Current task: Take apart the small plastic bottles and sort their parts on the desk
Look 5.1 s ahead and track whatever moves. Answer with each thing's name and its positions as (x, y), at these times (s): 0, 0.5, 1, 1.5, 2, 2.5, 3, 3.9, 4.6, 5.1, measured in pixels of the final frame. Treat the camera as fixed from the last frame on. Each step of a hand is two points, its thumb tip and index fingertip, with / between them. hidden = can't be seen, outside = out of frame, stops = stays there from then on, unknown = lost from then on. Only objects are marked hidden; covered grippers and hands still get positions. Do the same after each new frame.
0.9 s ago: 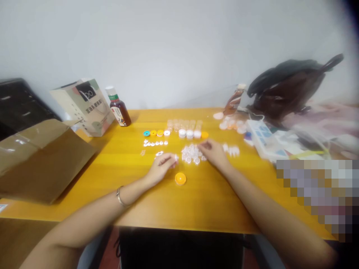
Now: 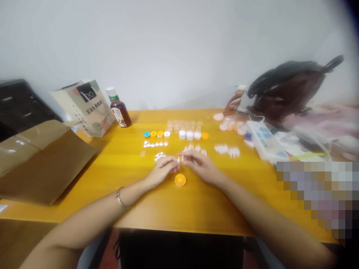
orange plastic cap: (180, 180) (180, 180) (180, 180) (180, 179) (180, 178) (204, 140) (207, 133) stops
small white plastic nozzle: (180, 160) (208, 138) (233, 151) (234, 151) stops
left hand: (179, 161)/(178, 169) (182, 172)/(181, 170) (181, 197)/(184, 172) (181, 191)/(181, 176) (182, 188)/(178, 176) (180, 188)/(180, 176) (181, 187)/(180, 177) (181, 188)/(182, 177) (180, 183)/(180, 179) (183, 180)/(182, 180)
right hand: (185, 161)/(180, 157) (209, 140)/(212, 142) (228, 148)/(233, 152) (222, 143)/(225, 145) (182, 189)/(183, 179) (202, 146)/(204, 142) (205, 137)/(208, 138) (194, 159)/(197, 159) (185, 185)/(184, 179) (186, 183)/(187, 179)

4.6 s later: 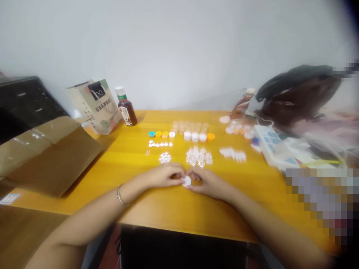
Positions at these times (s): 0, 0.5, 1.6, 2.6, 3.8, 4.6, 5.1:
tiny white plastic disc: (186, 179) (185, 178) (168, 159) hidden hidden hidden hidden
left hand: (184, 184)/(184, 180) (187, 181)/(186, 181) (169, 157)/(168, 160) (183, 173)/(185, 173) (189, 176)/(185, 175) (166, 153)/(163, 155) (167, 155)/(165, 157)

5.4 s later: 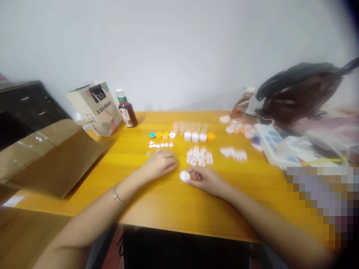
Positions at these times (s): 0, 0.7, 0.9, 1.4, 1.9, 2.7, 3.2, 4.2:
tiny metal spring: hidden (185, 173) (185, 173) (186, 173) (185, 173) (153, 146) (149, 152) (149, 153)
left hand: (176, 164)/(175, 164) (182, 173)/(183, 172) (182, 174)/(182, 173) (183, 174)/(183, 174) (184, 175)/(185, 173) (152, 149)/(152, 148) (147, 153)/(147, 154) (187, 183)/(185, 172)

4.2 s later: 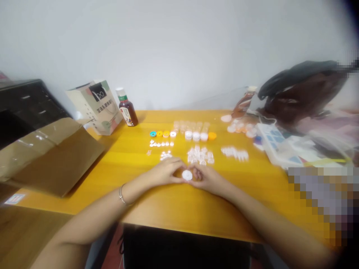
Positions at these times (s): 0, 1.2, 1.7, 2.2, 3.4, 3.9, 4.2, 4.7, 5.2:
white round plastic collar: (187, 175) (174, 133) (174, 134) stops
small white plastic ring: hidden (184, 176) (184, 176) (184, 176) (185, 177) (179, 163) (156, 134) (156, 141) (156, 142)
clear plastic bottle shell: hidden hidden hidden hidden hidden hidden hidden (193, 167) (189, 174)
dark blue plastic cap: (258, 140) (258, 140) (258, 140) (258, 140) hidden hidden hidden hidden (235, 134)
left hand: (187, 182)/(186, 172) (175, 135)/(173, 132) (176, 136)/(173, 135) (175, 139)/(172, 136) (185, 177)/(187, 178) (178, 163)/(179, 163) (157, 136)/(157, 136) (157, 140)/(156, 141) (159, 137)/(159, 137)

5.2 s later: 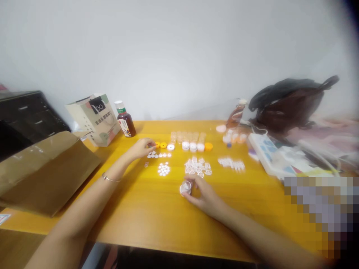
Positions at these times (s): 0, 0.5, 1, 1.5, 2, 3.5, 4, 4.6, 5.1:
left hand: (156, 148)/(156, 148) (184, 202)/(182, 187) (186, 198)/(179, 189) (187, 199)/(180, 190) (186, 201)/(181, 191) (187, 200)/(182, 190) stops
right hand: (186, 192)/(185, 181) (185, 190)/(187, 183) (182, 191)/(195, 188) (182, 191)/(193, 193) (185, 193)/(187, 192) (187, 194)/(184, 179) (182, 191)/(185, 181) (180, 196)/(186, 174) (185, 196)/(182, 180)

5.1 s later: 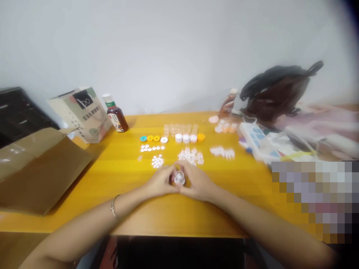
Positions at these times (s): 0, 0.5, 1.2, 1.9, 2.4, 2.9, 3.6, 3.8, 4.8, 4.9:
clear plastic bottle shell: (179, 177) (181, 177) (179, 182) (180, 182) (181, 181) (181, 179) (182, 176) (197, 152) (183, 127) (182, 127)
right hand: (178, 186)/(175, 171) (176, 182)/(178, 177) (182, 186)/(175, 183) (181, 186)/(177, 184) (182, 184)/(176, 182) (181, 185)/(177, 179) (180, 181)/(178, 176) (189, 154)/(190, 148) (182, 133)/(182, 126) (182, 133)/(181, 126)

